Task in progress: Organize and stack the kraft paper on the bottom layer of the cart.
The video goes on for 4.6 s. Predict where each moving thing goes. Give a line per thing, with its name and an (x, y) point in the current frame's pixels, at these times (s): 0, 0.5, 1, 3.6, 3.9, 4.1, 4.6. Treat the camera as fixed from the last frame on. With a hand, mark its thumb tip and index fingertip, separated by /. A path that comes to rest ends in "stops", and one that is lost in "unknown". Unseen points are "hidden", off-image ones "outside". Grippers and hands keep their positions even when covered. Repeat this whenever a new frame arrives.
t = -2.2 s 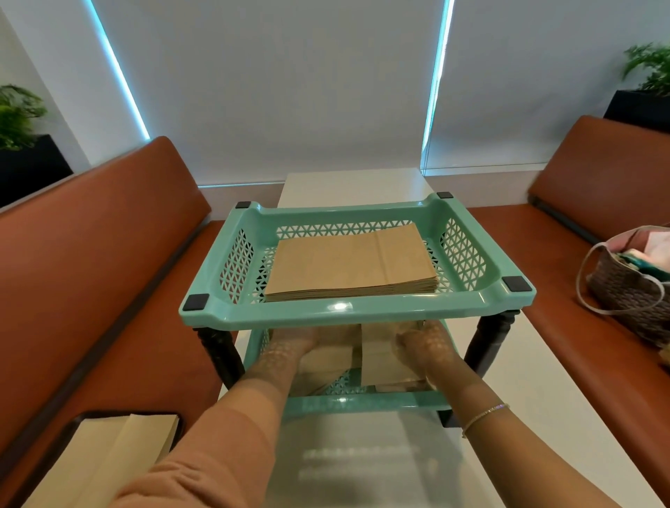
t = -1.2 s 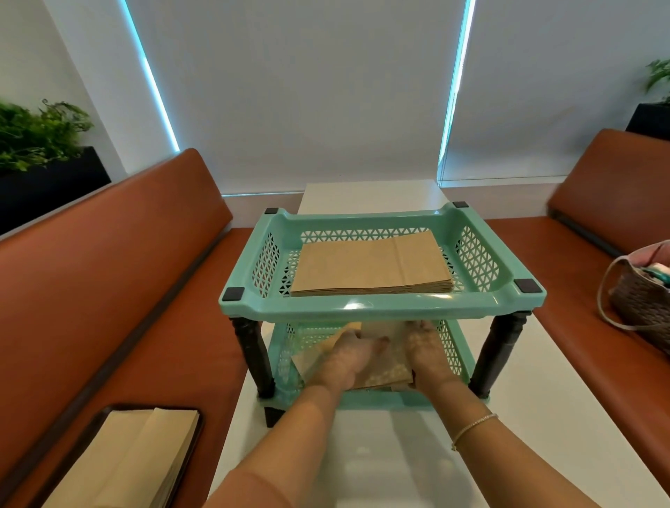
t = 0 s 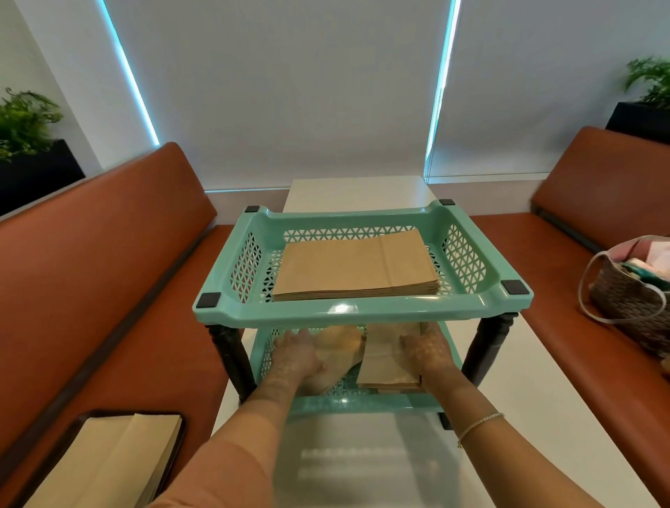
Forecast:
stack of kraft paper bags: (331, 358) (332, 360) (344, 356) (316, 360) stops
left hand: (327, 361)/(305, 334) (325, 357)/(316, 345) (364, 330)/(341, 323) (374, 357)/(367, 361) (374, 362)/(367, 363) (371, 358)/(368, 362) (358, 362)/(354, 362)
right hand: (403, 338)/(410, 316) (407, 334)/(418, 325) (388, 336)/(385, 332) (400, 371)/(405, 340) (392, 383)/(404, 356) (392, 372)/(401, 357) (396, 369)/(400, 362)

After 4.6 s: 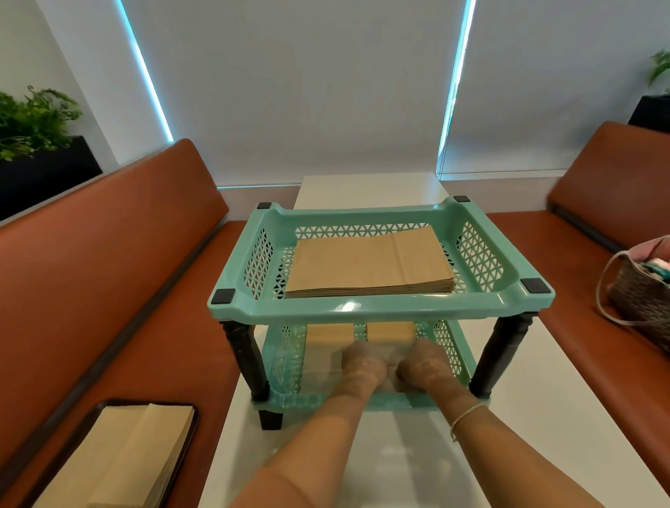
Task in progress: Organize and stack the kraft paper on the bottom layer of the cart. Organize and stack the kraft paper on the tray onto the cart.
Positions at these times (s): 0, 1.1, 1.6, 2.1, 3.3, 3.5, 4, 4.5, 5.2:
bundle of kraft paper bags: hidden outside outside outside outside outside outside outside (329, 504)
left hand: (369, 358)/(365, 359) (351, 365)/(347, 360) outside/(191, 494) outside outside outside outside outside outside/(296, 481)
right hand: (407, 367)/(411, 360) (376, 359)/(379, 344) (236, 472)/(238, 462) outside outside outside outside outside/(96, 444) (375, 484)/(361, 461)

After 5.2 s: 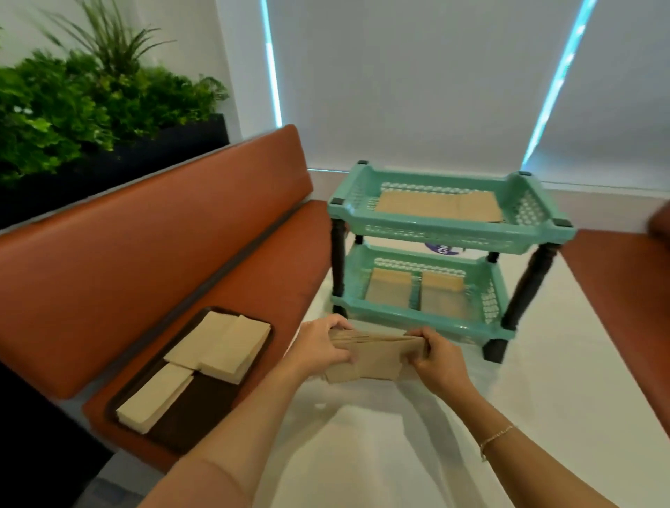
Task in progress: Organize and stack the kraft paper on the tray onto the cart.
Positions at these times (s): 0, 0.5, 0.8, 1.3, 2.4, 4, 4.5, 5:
bundle of kraft paper bags: (375, 356) (399, 367) (401, 362) (399, 363) (405, 369) (424, 288) (418, 280) (395, 281)
left hand: (355, 361)/(356, 335) (376, 363)/(381, 337) (373, 364)/(360, 319) (379, 368)/(367, 346) (380, 356)/(378, 324) (401, 268)/(391, 254) (409, 264)/(404, 260) (379, 263)/(375, 266)
right hand: (409, 353)/(402, 339) (443, 375)/(435, 356) (432, 388)/(442, 361) (440, 380)/(438, 370) (423, 369)/(444, 339) (447, 266)/(442, 267) (440, 273)/(440, 269) (411, 282)/(410, 280)

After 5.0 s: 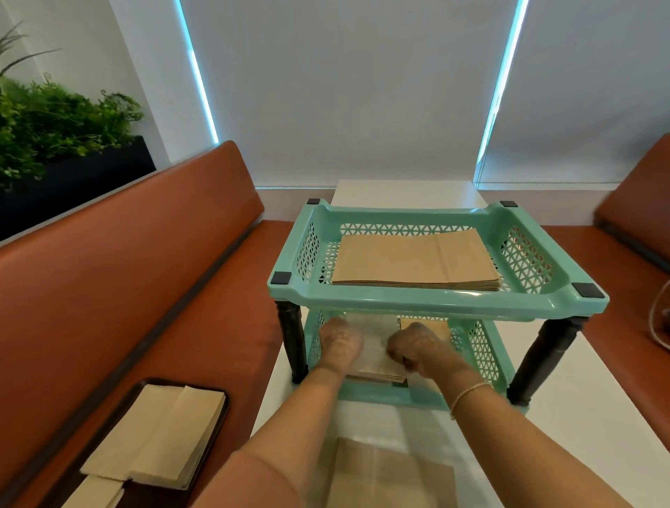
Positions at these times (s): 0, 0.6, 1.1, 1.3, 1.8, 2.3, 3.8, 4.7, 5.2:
bundle of kraft paper bags: (392, 480) (392, 480) (392, 480) (392, 480) (392, 480) (397, 486) (405, 440) (403, 416) (379, 347)
left hand: (351, 327)/(346, 328) (355, 350)/(349, 347) (350, 349)/(348, 350) (348, 351)/(345, 349) (366, 366)/(367, 353) (357, 502)/(365, 454) (400, 474)/(388, 441) (406, 457)/(396, 427) (375, 346)/(348, 350)
right hand: (394, 351)/(393, 351) (381, 361)/(381, 359) (379, 365)/(380, 362) (379, 367)/(380, 361) (403, 367)/(399, 360) outside/(442, 468) (431, 487)/(424, 458) (415, 467)/(416, 442) (390, 357)/(397, 367)

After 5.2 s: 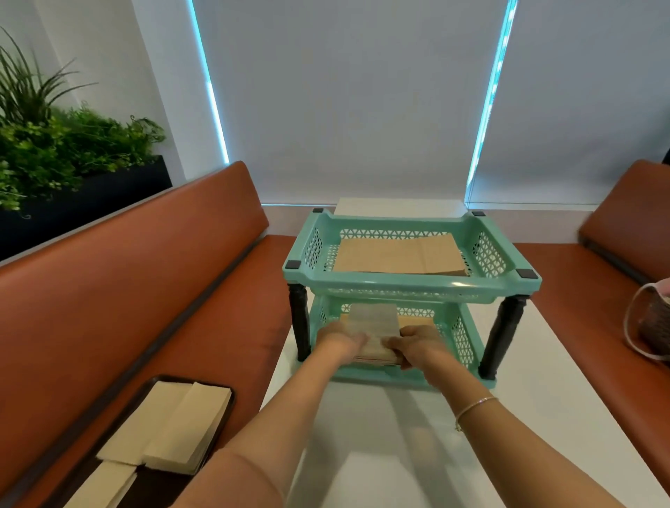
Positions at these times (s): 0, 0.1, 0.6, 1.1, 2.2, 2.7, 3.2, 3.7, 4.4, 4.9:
bundle of kraft paper bags: (372, 334) (366, 331) (359, 338) (360, 336) (360, 341) stops
thick bundle of kraft paper bags: (102, 487) (102, 487) (102, 487) (102, 487) (102, 487) (102, 487) (102, 487) outside outside (126, 505)
left hand: (368, 331)/(346, 337) (361, 325)/(341, 334) (351, 333)/(335, 333) (357, 341)/(340, 346) (344, 357)/(343, 347) (220, 438)/(222, 432) outside outside outside outside
right hand: (381, 341)/(387, 348) (375, 334)/(382, 343) (364, 337)/(376, 346) (372, 348)/(376, 356) (360, 358)/(371, 358) (260, 434)/(266, 444) (137, 449)/(147, 444) (118, 472)/(130, 471) (129, 490)/(138, 484) (122, 505)/(135, 482)

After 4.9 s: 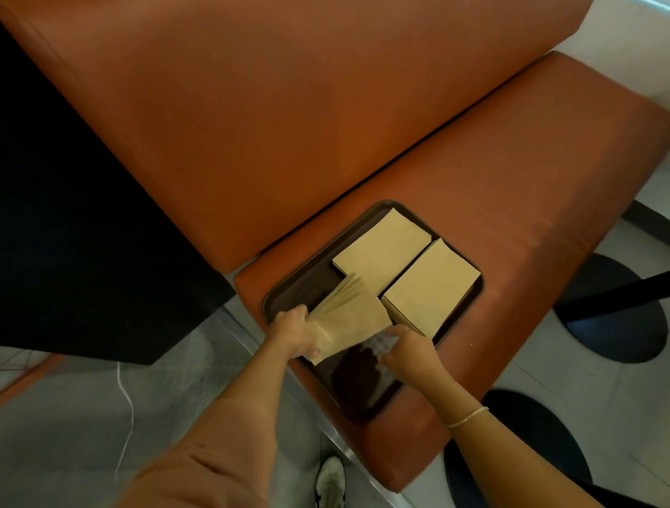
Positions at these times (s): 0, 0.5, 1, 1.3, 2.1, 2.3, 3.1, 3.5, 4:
thick bundle of kraft paper bags: (344, 318) (446, 362) outside outside outside outside outside outside outside
left hand: (319, 353)/(305, 319) (406, 417)/(419, 385) outside outside outside outside outside outside outside
right hand: (381, 354)/(386, 330) (504, 418)/(521, 353) outside outside outside outside outside outside outside

